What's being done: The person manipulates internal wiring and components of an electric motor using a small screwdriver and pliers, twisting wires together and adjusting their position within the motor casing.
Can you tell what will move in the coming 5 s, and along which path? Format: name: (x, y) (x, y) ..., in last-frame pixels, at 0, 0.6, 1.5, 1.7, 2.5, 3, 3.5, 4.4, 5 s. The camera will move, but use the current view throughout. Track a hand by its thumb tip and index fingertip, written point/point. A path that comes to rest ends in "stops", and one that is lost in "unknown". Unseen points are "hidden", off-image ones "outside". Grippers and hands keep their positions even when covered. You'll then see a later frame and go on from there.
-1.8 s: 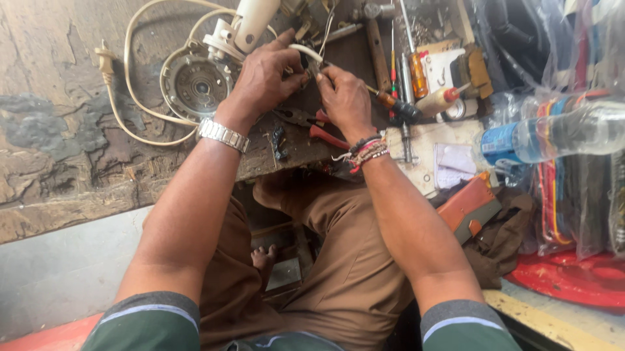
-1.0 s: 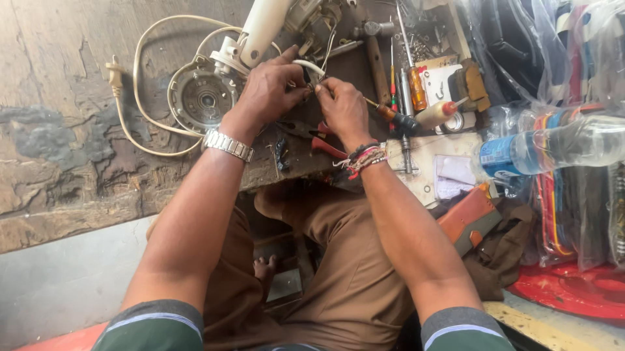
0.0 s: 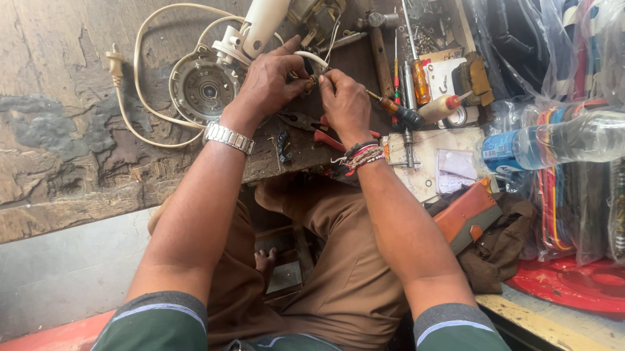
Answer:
right hand: (321, 75)/(323, 80) (318, 76)/(321, 78) (319, 81)/(317, 92) (318, 82)/(315, 90) (320, 81)/(323, 88) (317, 80)/(320, 88) (317, 80)/(315, 91) (317, 82)/(321, 90) (315, 82)/(313, 91)

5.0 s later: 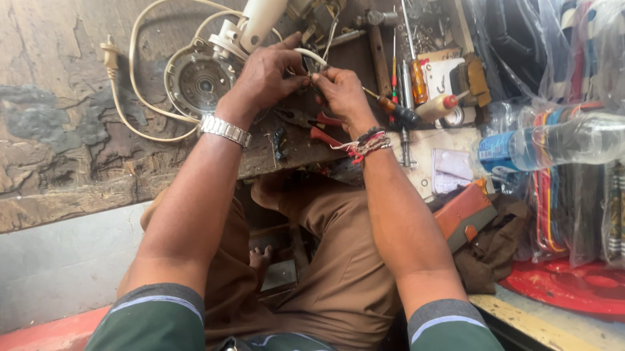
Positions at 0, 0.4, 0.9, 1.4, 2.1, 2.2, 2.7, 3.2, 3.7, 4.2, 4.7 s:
green utility knife: (314, 75) (337, 97) hidden hidden hidden hidden hidden (355, 98) stops
left hand: (304, 82)/(298, 74) (317, 73)/(307, 70) (304, 62)/(301, 63) (310, 61)/(304, 61) (307, 77)/(306, 69) (307, 77)/(307, 67) (305, 79)/(305, 69) (318, 80)/(308, 69) (318, 79)/(306, 66) (301, 51)/(297, 44) (298, 50)/(294, 35)
right hand: (313, 77)/(311, 86) (340, 99)/(343, 99) (320, 79)/(320, 86) (315, 74)/(317, 83) (320, 79)/(320, 86) (323, 77)/(321, 83) (319, 82)/(319, 85) (333, 110)/(341, 97) (339, 102)/(342, 92) (340, 104)/(346, 82) (342, 151)/(353, 115)

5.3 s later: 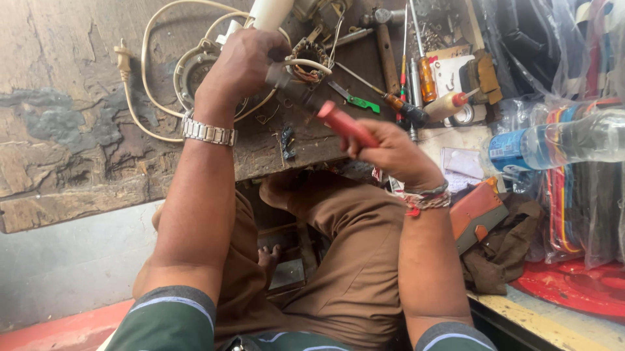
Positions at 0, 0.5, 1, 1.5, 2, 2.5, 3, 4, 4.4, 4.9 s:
red-handled pliers: (324, 109) (304, 106) (288, 84) (288, 89) (289, 89) (320, 104) (320, 122) (314, 118) stops
white wire sleeve: (310, 63) (306, 53) (307, 55) (309, 57) (309, 60) (314, 72) (303, 60) (306, 56) (309, 53) (351, 61)
left hand: (282, 62)/(285, 47) (278, 46)/(276, 31) (278, 52)/(277, 35) (277, 52)/(276, 37) (279, 53)/(277, 38) (281, 71)/(280, 63) (283, 60)/(280, 52) (231, 10)/(228, 15) (216, 0)/outside (323, 81)/(326, 67)
right hand: (354, 153)/(350, 150) (305, 127)/(293, 127) (278, 103)/(274, 100) (268, 105)/(272, 119) (277, 102)/(273, 118) (319, 131)/(314, 122) (335, 151)/(332, 124) (322, 84)/(329, 78) (319, 67)/(321, 40) (336, 67)/(339, 60)

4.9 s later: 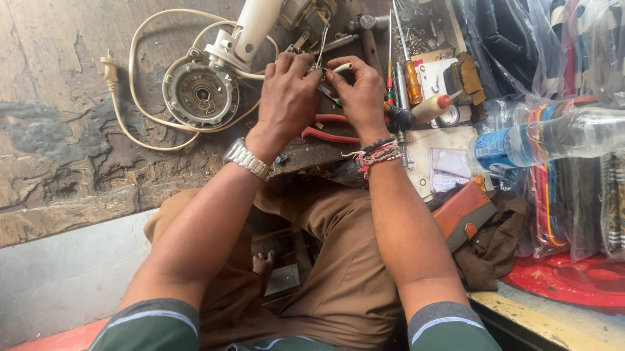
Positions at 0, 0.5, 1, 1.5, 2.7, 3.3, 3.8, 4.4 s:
green utility knife: (334, 98) (334, 98) hidden hidden (339, 101) (341, 70) (328, 76) (323, 83)
white wire sleeve: (341, 67) (372, 70) (386, 45) stops
motor stator with wires: (307, 64) (308, 63) (307, 72) (306, 72) (306, 79) (309, 67) (305, 65) (305, 64)
left hand: (314, 86)/(317, 73) (311, 94)/(310, 63) (309, 98)/(292, 37) (319, 87)/(294, 42) (308, 89)/(310, 67) (320, 83)/(307, 79) (310, 90)/(303, 75) (306, 85)/(308, 73)
right hand: (327, 73)/(330, 66) (374, 56)/(399, 54) (323, 77)/(327, 73) (342, 62)/(339, 59) (340, 108)/(344, 95) (342, 75)/(356, 57) (324, 83)/(327, 75) (318, 90)/(321, 71)

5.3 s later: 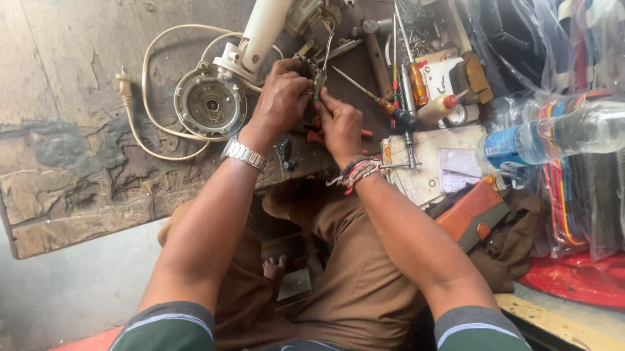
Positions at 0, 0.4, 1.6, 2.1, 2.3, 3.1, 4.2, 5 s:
green utility knife: (317, 96) (321, 87) (326, 83) (323, 86) (322, 86) (320, 85) (320, 88) (367, 104)
left hand: (308, 88)/(310, 81) (308, 90)/(310, 82) (312, 100)/(314, 80) (310, 98)/(312, 83) (310, 99)/(311, 85) (311, 98)/(313, 84) (312, 97)/(290, 39) (324, 79)/(315, 77)
right hand: (318, 97)/(321, 82) (321, 103)/(322, 88) (330, 88)/(327, 71) (328, 90)/(324, 74) (327, 92)/(325, 80) (324, 94)/(326, 79) (325, 94)/(323, 79) (372, 104)/(372, 99)

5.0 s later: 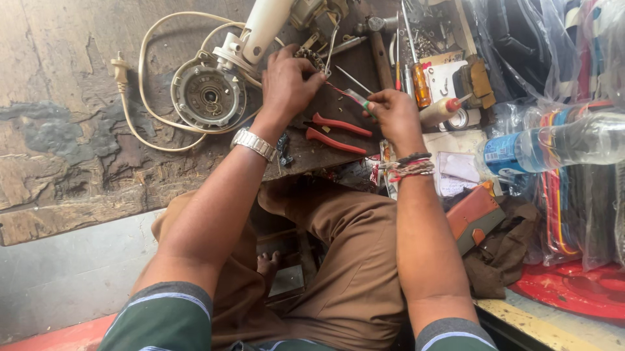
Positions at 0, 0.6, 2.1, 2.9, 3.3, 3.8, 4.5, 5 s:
left hand: (321, 76)/(313, 74) (312, 72)/(305, 72) (311, 71)/(304, 72) (306, 78)/(301, 76) (304, 91)/(303, 79) (297, 95)/(297, 81) (300, 92)/(300, 79) (301, 92)/(302, 79)
right hand: (368, 104)/(369, 98) (327, 92)/(330, 79) (316, 89)/(324, 83) (316, 94)/(322, 84) (316, 90)/(320, 84) (321, 91)/(321, 88) (315, 89)/(316, 88) (314, 95)/(321, 100)

